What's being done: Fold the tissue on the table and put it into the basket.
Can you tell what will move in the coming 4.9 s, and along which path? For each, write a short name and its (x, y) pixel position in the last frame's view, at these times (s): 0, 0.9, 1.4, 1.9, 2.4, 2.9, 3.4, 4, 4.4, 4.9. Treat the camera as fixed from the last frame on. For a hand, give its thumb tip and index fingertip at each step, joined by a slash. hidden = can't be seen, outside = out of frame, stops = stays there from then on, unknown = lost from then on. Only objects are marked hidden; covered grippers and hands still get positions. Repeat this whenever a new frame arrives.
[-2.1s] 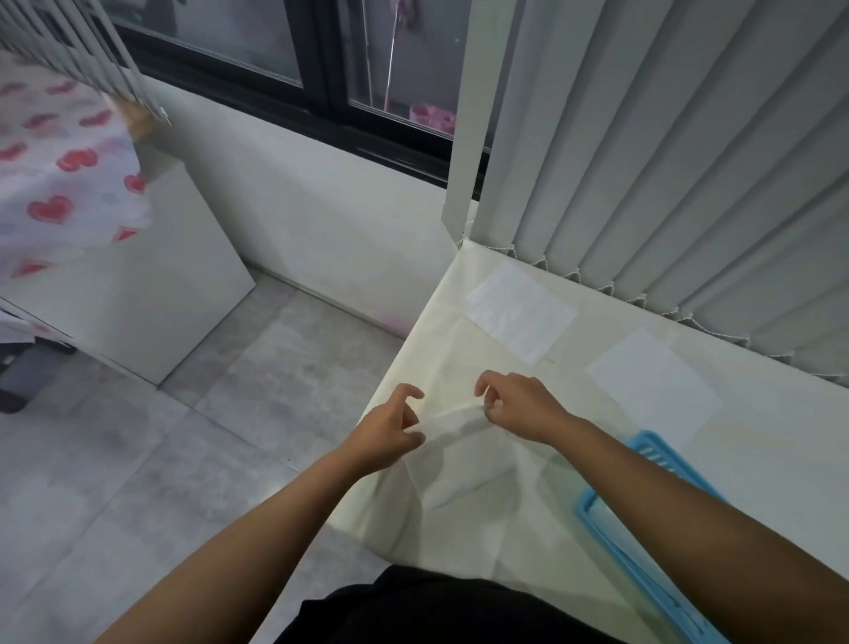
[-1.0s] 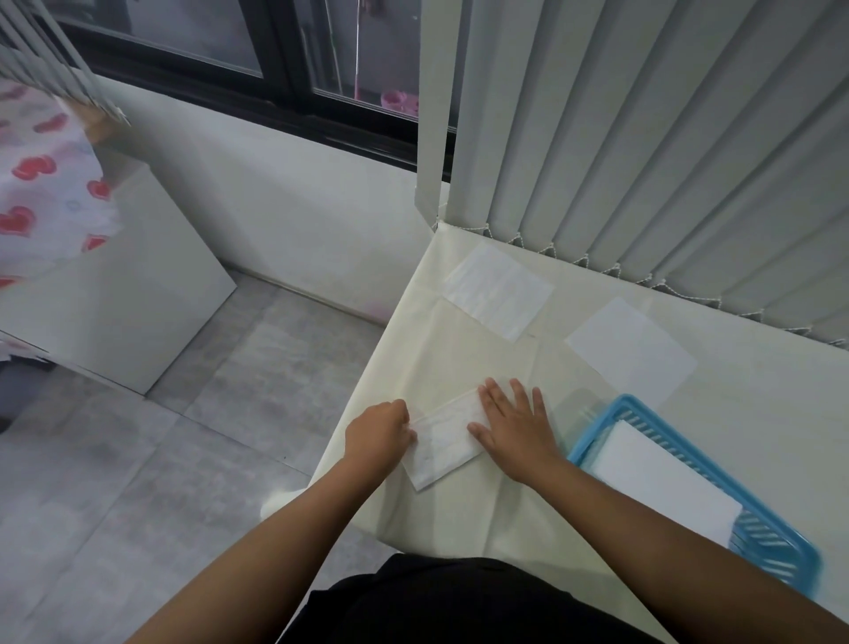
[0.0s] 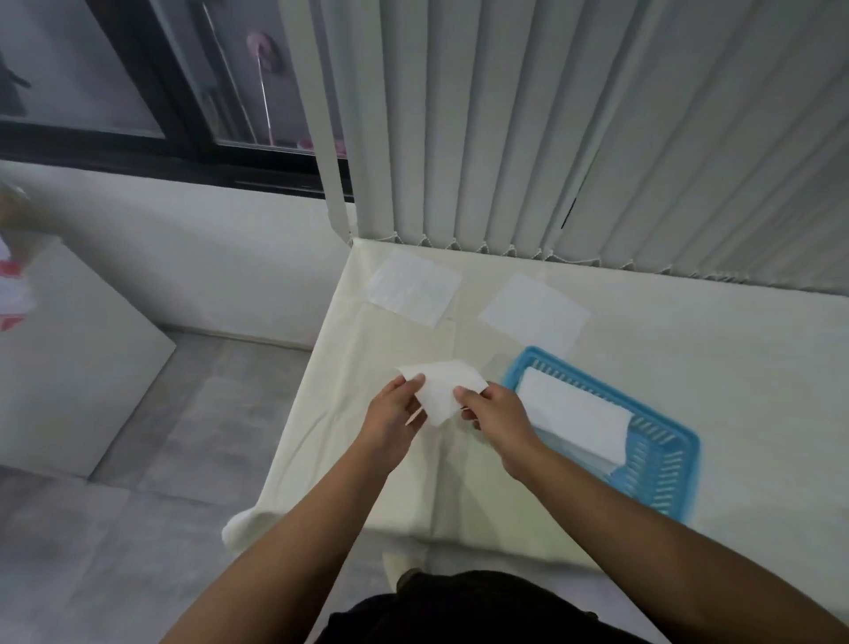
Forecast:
white tissue: (442, 388) (578, 395) (571, 407) (569, 410) (569, 412) (568, 413) (568, 413) (568, 412) (555, 415) (555, 415)
left hand: (423, 378)/(431, 374) (526, 381)/(522, 380) (529, 383)/(523, 387) (524, 387)/(518, 392) (524, 388)/(516, 393) (524, 386)/(516, 394) (517, 390)/(514, 382) (511, 384)/(515, 379) (499, 384)/(502, 377) (430, 344)/(428, 343)
right hand: (459, 389)/(455, 393) (645, 412)/(642, 418) (634, 422)/(639, 427) (629, 427)/(630, 430) (630, 430)/(631, 433) (631, 433)/(630, 435) (634, 443)/(629, 425) (635, 449)/(626, 432) (642, 443)/(636, 426) (558, 353)/(547, 339)

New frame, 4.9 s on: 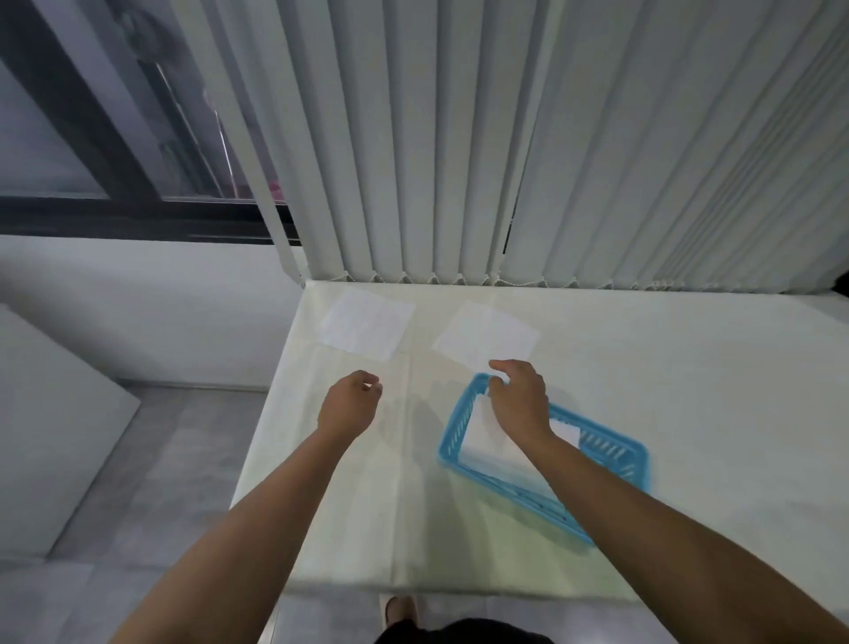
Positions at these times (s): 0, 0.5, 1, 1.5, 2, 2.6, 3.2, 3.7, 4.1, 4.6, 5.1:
white tissue: (366, 324) (366, 324) (367, 336) (368, 334) (365, 339) (373, 342) (373, 342) (367, 345) stops
left hand: (375, 382)/(375, 380) (315, 337)/(306, 336) (324, 331)/(315, 329) (312, 318)/(322, 317) (349, 330)/(346, 329) (352, 334)/(342, 328) (358, 345)/(366, 333) (330, 342)/(331, 341) (336, 335)/(330, 348) (337, 340)/(333, 340) (336, 354)/(329, 349)
right hand: (498, 379)/(489, 365) (386, 294)/(383, 290) (352, 296)/(353, 283) (361, 296)/(342, 285) (376, 300)/(371, 307) (414, 330)/(398, 316) (396, 334)/(385, 319) (408, 336)/(386, 318) (402, 332)/(382, 316) (376, 335)/(368, 320) (360, 337)/(366, 318)

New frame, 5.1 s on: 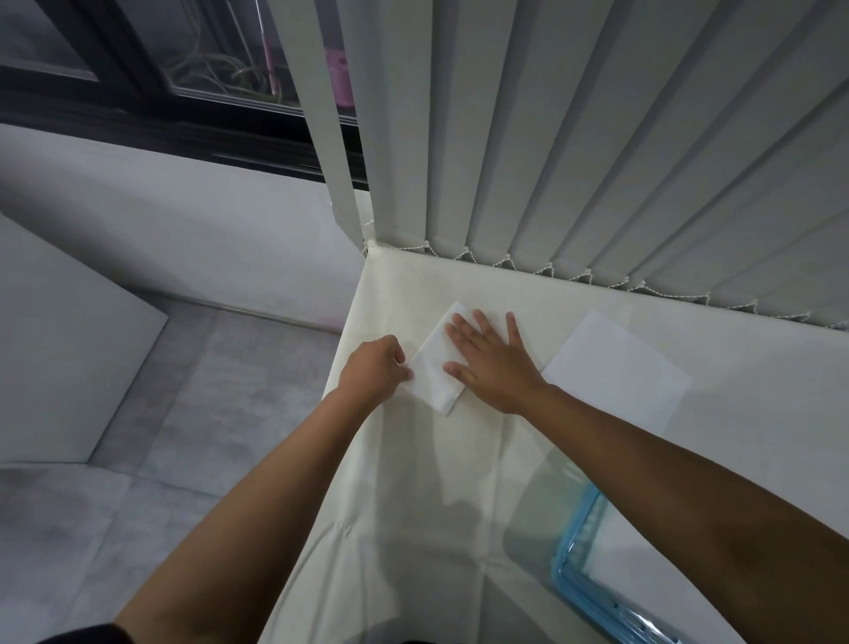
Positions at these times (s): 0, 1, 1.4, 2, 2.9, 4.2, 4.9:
white tissue: (439, 357) (456, 350) (455, 349) (515, 390) (730, 573) (707, 590) (681, 582)
left hand: (409, 371)/(399, 362) (430, 343)/(421, 328) (444, 340)/(438, 336) (477, 360)/(488, 362) (679, 505)/(670, 507) (633, 560)/(617, 531) (604, 563)/(590, 533)
right hand: (449, 363)/(451, 321) (424, 445)/(444, 398) (444, 447)/(449, 426) (534, 426)/(538, 442) (791, 608)/(780, 621) (778, 624)/(778, 620) (746, 628)/(769, 608)

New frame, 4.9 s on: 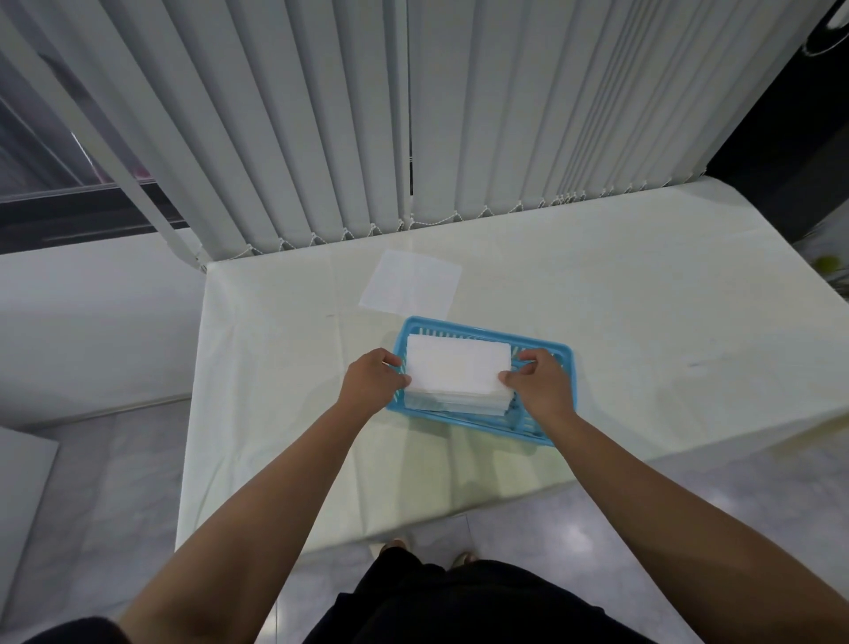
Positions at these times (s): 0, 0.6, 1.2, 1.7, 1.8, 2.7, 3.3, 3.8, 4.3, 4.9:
white tissue: (411, 284) (411, 284) (411, 284) (411, 284) (411, 284) (407, 286) (401, 288) (412, 287) (416, 295) (423, 251)
left hand: (408, 375)/(399, 366) (405, 356)/(404, 342) (431, 366)/(435, 334) (421, 378)/(416, 342) (420, 377)/(415, 336) (374, 295)/(354, 291) (350, 263)/(362, 263) (397, 295)/(394, 289) (391, 283)/(386, 278) (411, 249)/(401, 242)
right hand: (500, 371)/(516, 358) (508, 369)/(518, 348) (483, 375)/(486, 341) (478, 387)/(483, 347) (479, 383)/(485, 344) (405, 259)/(404, 251) (408, 251)/(395, 228) (434, 272)/(427, 273) (456, 295)/(442, 290) (431, 258)/(423, 285)

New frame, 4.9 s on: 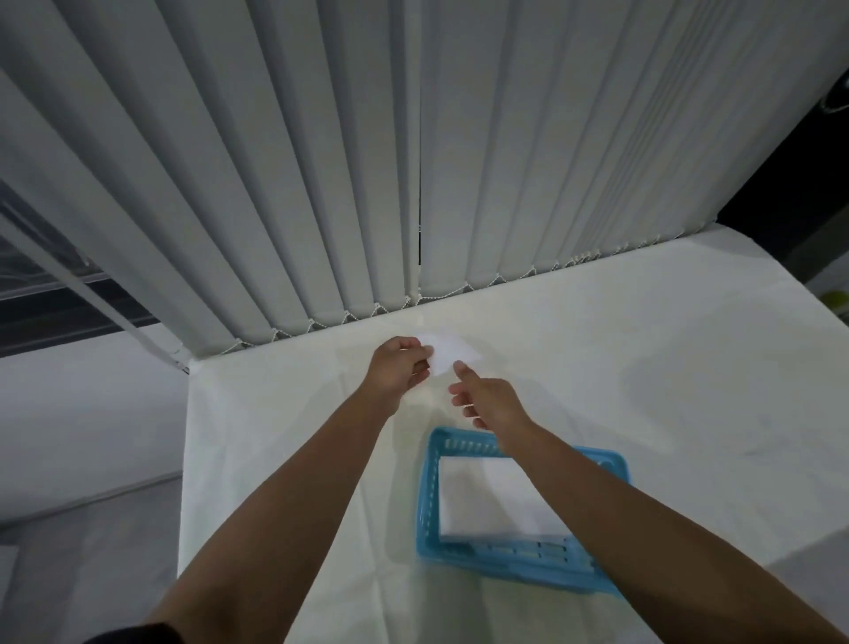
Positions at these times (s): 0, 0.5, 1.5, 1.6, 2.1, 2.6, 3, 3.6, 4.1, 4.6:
white tissue: (446, 352) (444, 382) (506, 486) (507, 493) (505, 498) stops
left hand: (433, 352)/(422, 348) (411, 376)/(407, 380) (444, 483)/(441, 487) (443, 487)/(441, 498) (442, 490)/(439, 499) (433, 493)/(431, 486) (433, 491)/(431, 476) (415, 473)/(423, 472) (420, 478)/(435, 474) (416, 472)/(423, 454)
right hand: (458, 363)/(448, 393) (478, 401)/(485, 419) (558, 473)/(568, 483) (558, 476)/(564, 483) (557, 484)/(562, 490) (566, 488)/(559, 496) (572, 507)/(549, 502) (599, 519)/(578, 502) (585, 539)/(547, 526) (606, 527)/(600, 494)

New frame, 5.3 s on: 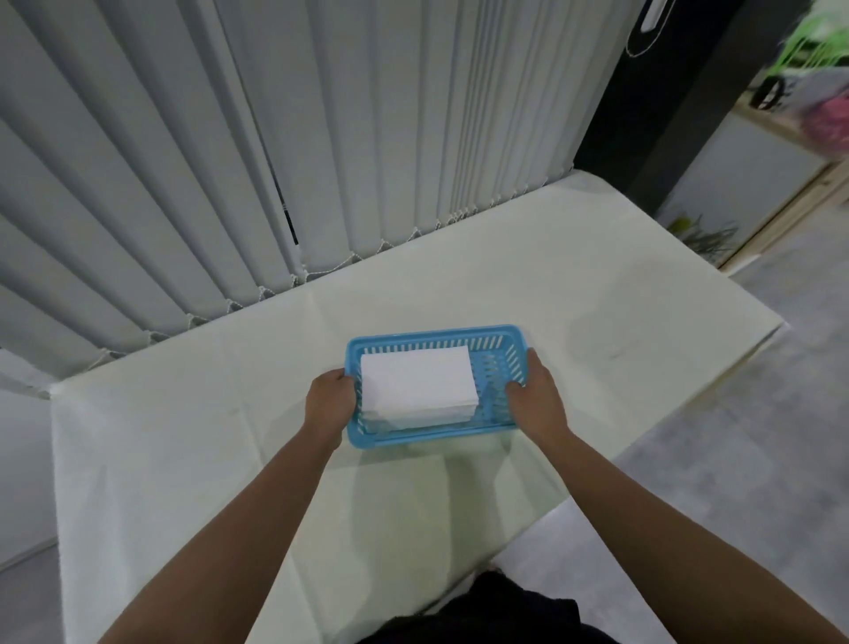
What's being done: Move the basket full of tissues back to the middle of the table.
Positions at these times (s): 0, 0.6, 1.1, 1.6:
white tissue: (418, 381) (518, 265) (547, 206) (545, 206)
blue plastic basket: (438, 386) (535, 265) (561, 208) (558, 206)
left hand: (347, 388)/(360, 390) (469, 284)/(479, 286) (509, 229)/(519, 220) (507, 220)/(514, 221)
right hand: (512, 384)/(521, 356) (588, 250)/(580, 236) (600, 192)/(596, 177) (594, 197)/(594, 178)

